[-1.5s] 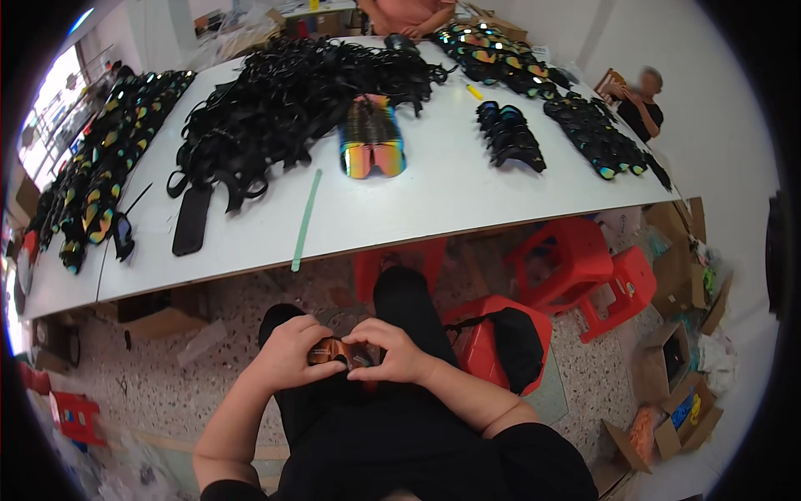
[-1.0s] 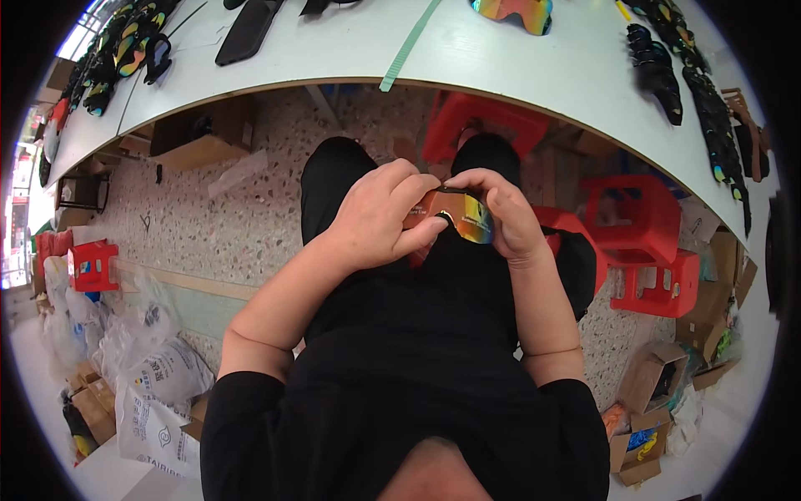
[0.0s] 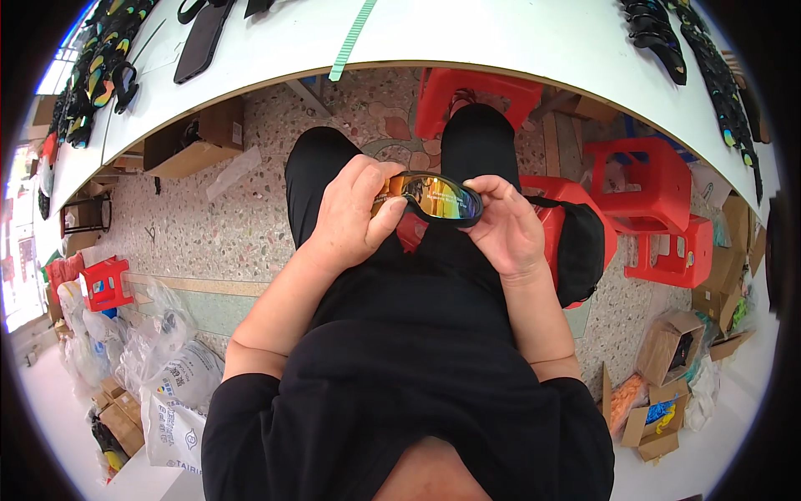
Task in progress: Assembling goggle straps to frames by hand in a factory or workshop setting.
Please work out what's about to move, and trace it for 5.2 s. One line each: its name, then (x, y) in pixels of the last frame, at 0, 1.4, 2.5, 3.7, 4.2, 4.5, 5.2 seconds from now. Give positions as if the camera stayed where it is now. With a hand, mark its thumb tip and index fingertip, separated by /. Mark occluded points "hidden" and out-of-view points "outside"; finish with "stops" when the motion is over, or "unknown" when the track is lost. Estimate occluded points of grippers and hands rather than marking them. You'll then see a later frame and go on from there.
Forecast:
black goggles with mirrored lens: (428, 198) (410, 167) (442, 197) (433, 211) (425, 211) (418, 215) (397, 182)
left hand: (403, 201)/(397, 171) (409, 185)/(384, 157) (450, 231)/(413, 175) (418, 225)/(408, 190) (413, 213)/(411, 183) (406, 193)/(403, 190) (405, 179)/(415, 169)
right hand: (505, 186)/(472, 180) (413, 252)/(437, 180) (438, 209)/(443, 186) (449, 241)/(445, 185) (422, 220)/(433, 187) (407, 230)/(420, 195) (400, 206)/(423, 173)

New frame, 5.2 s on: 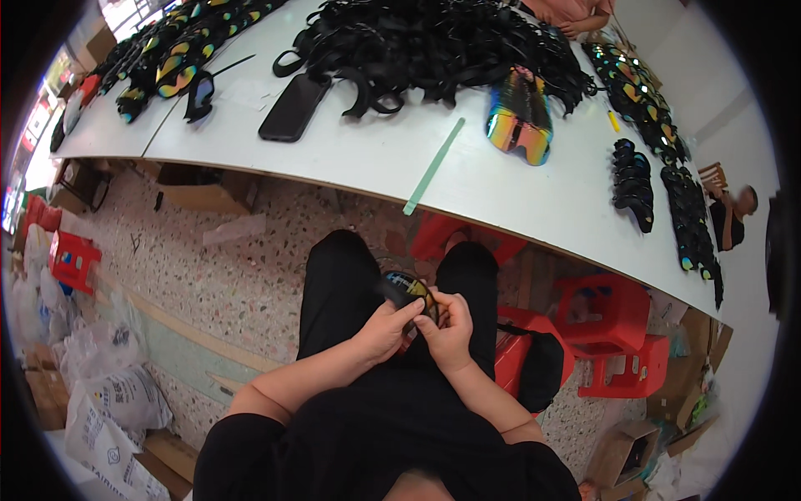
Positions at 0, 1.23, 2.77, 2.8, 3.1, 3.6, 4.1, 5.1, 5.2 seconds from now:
black goggles with mirrored lens: (411, 297) (379, 293) (411, 304) (412, 304) (457, 307) (448, 316) (441, 300) (459, 334) (465, 337)
thin black goggle rim: hidden hidden (433, 300) (437, 299) (489, 328) (465, 326) (457, 312) (467, 336) (473, 339)
left hand: (419, 296)/(426, 290) (387, 299)/(395, 286) (422, 314)/(432, 297) (422, 313)/(432, 296) (469, 334)/(471, 310) (461, 340)/(462, 317) (456, 313)/(461, 301) (467, 337)/(460, 303) (472, 337)/(468, 302)
right hand: (410, 317)/(432, 295) (576, 135)/(583, 129) (454, 317)/(458, 305) (457, 315)/(462, 303) (496, 325)/(505, 305) (475, 324)/(482, 307) (455, 331)/(456, 318) (487, 320)/(489, 308) (476, 342)/(484, 334)

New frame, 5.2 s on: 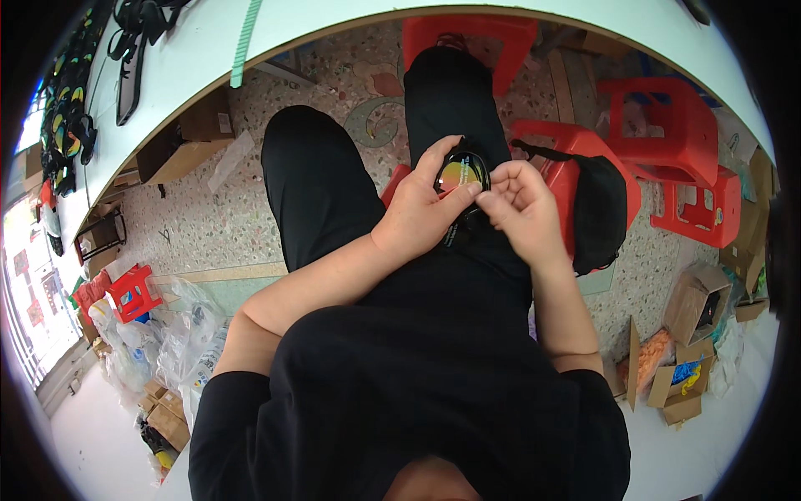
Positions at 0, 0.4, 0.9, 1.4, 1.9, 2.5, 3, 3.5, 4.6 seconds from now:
black goggles with mirrored lens: (463, 190) (470, 196) (465, 197) (463, 196) (475, 205) (464, 199) (471, 199) (475, 196) (469, 213)
thin black goggle rim: (476, 190) (481, 199) (472, 197) (468, 196) (479, 205) (467, 199) (471, 199) (475, 196) (469, 213)
left hand: (474, 189)/(454, 138) (476, 199)/(466, 153) (456, 177)/(447, 153) (444, 179)/(441, 169) (461, 185)/(460, 183) (445, 219)/(432, 202) (455, 215)/(436, 205) (453, 193)/(445, 162) (465, 184)/(456, 181)
right hand: (480, 196)/(491, 180) (491, 197)/(501, 182) (484, 187)/(482, 159) (477, 190)/(476, 160) (502, 176)/(497, 174) (480, 208)/(493, 189) (477, 212)/(504, 173) (504, 215)/(479, 161) (490, 184)/(495, 182)

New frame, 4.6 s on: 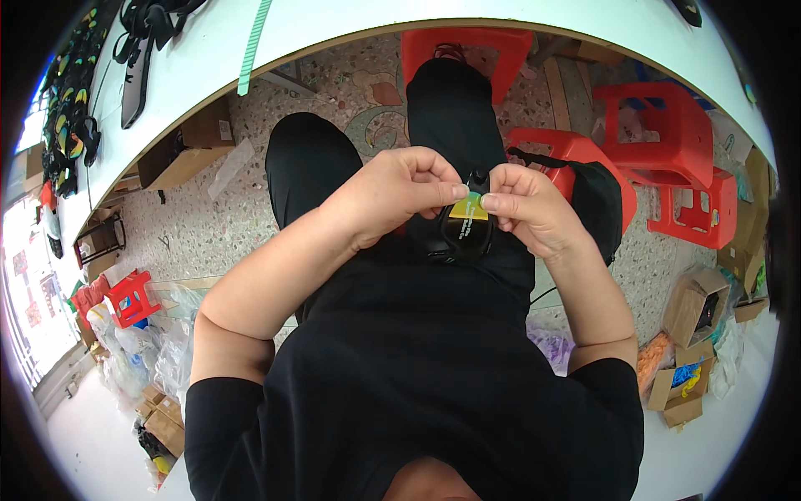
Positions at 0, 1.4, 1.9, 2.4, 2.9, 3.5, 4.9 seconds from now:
black goggles with mirrored lens: (467, 219) (449, 210) (453, 220) (436, 229) (437, 231) (448, 252) (438, 258)
thin black goggle rim: (467, 219) (449, 210) (453, 220) (436, 229) (437, 231) (448, 252) (438, 258)
left hand: (462, 191)/(454, 189) (434, 219)/(420, 213) (435, 238)/(418, 213) (424, 232)/(418, 206) (432, 238)/(419, 208) (441, 266)/(433, 221) (431, 278)/(427, 235)
right hand: (487, 191)/(492, 189) (445, 232)/(462, 184) (456, 217)/(442, 168) (470, 227)/(473, 208) (461, 255)/(463, 238) (464, 279)/(468, 219) (441, 279)/(449, 229)

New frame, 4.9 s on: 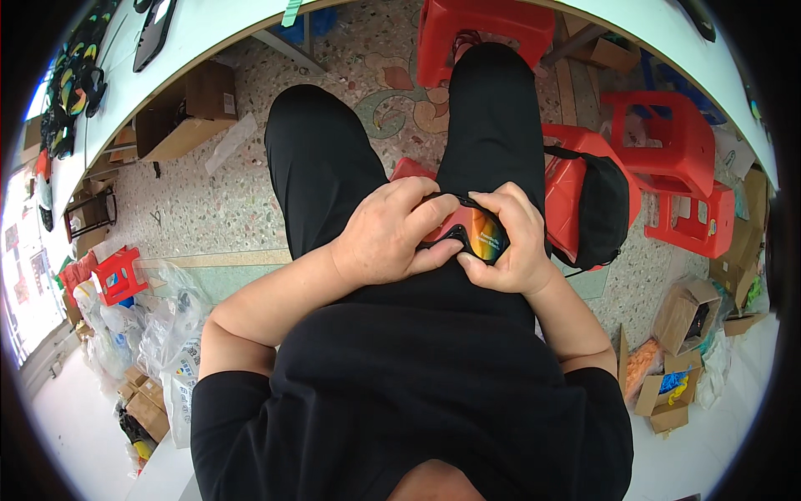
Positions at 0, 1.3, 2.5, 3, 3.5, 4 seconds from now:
black goggles with mirrored lens: (463, 228) (465, 206) (456, 218) (463, 198) (464, 191) (668, 71)
thin black goggle rim: (463, 228) (464, 207) (456, 218) (463, 199) (463, 186) (653, 70)
left hand: (454, 250)/(455, 202) (452, 184)/(449, 184) (446, 242)/(443, 189) (451, 211)/(453, 170) (429, 182)/(432, 174) (449, 173)/(448, 136)
right hand: (463, 252)/(478, 198) (455, 229)/(469, 190) (463, 238)/(476, 192) (466, 210)/(482, 177) (490, 222)/(502, 181) (688, 107)/(695, 92)

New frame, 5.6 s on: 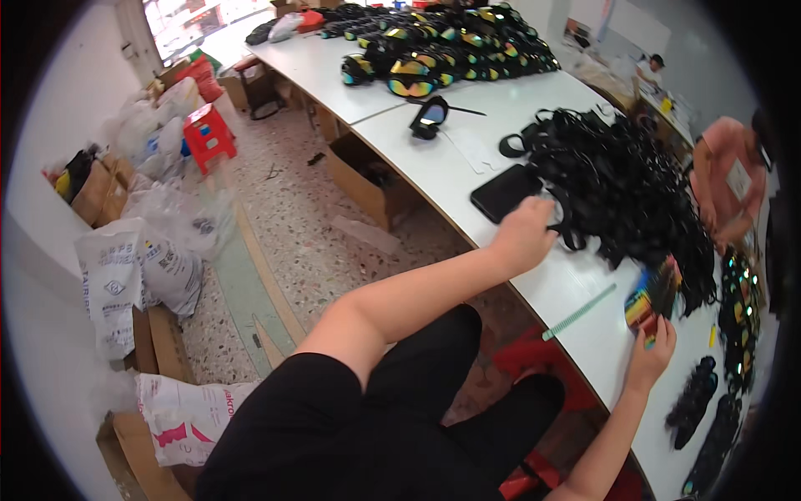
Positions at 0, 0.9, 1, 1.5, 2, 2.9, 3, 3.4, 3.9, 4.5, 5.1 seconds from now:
black goggle frame: (551, 210) (517, 353) (518, 365) (519, 380) (518, 392) (514, 405) (513, 405) (504, 410) (493, 415) (490, 417) (490, 425)
rainbow mirrored lens: (646, 323) (571, 404) (525, 430) (511, 428) (513, 411) (514, 416) (514, 416) (505, 420) (491, 419) (488, 419) (485, 427)
left hand: (550, 230)/(550, 202) (513, 302)/(509, 320) (515, 324)/(508, 342) (523, 350)/(521, 363) (522, 376)/(526, 379) (521, 390)/(527, 388) (520, 392)/(526, 390) (499, 414)/(519, 394) (478, 440)/(522, 410) (471, 438)/(509, 412) (468, 444)/(505, 413)
right hand: (646, 332)/(660, 316) (572, 406)/(588, 386) (540, 435)/(536, 408) (515, 433)/(530, 417) (505, 428)/(531, 418) (505, 430)/(533, 421) (505, 431)/(532, 422) (498, 433)/(525, 423) (486, 434)/(511, 423) (486, 437)/(511, 428) (496, 446)/(512, 418)

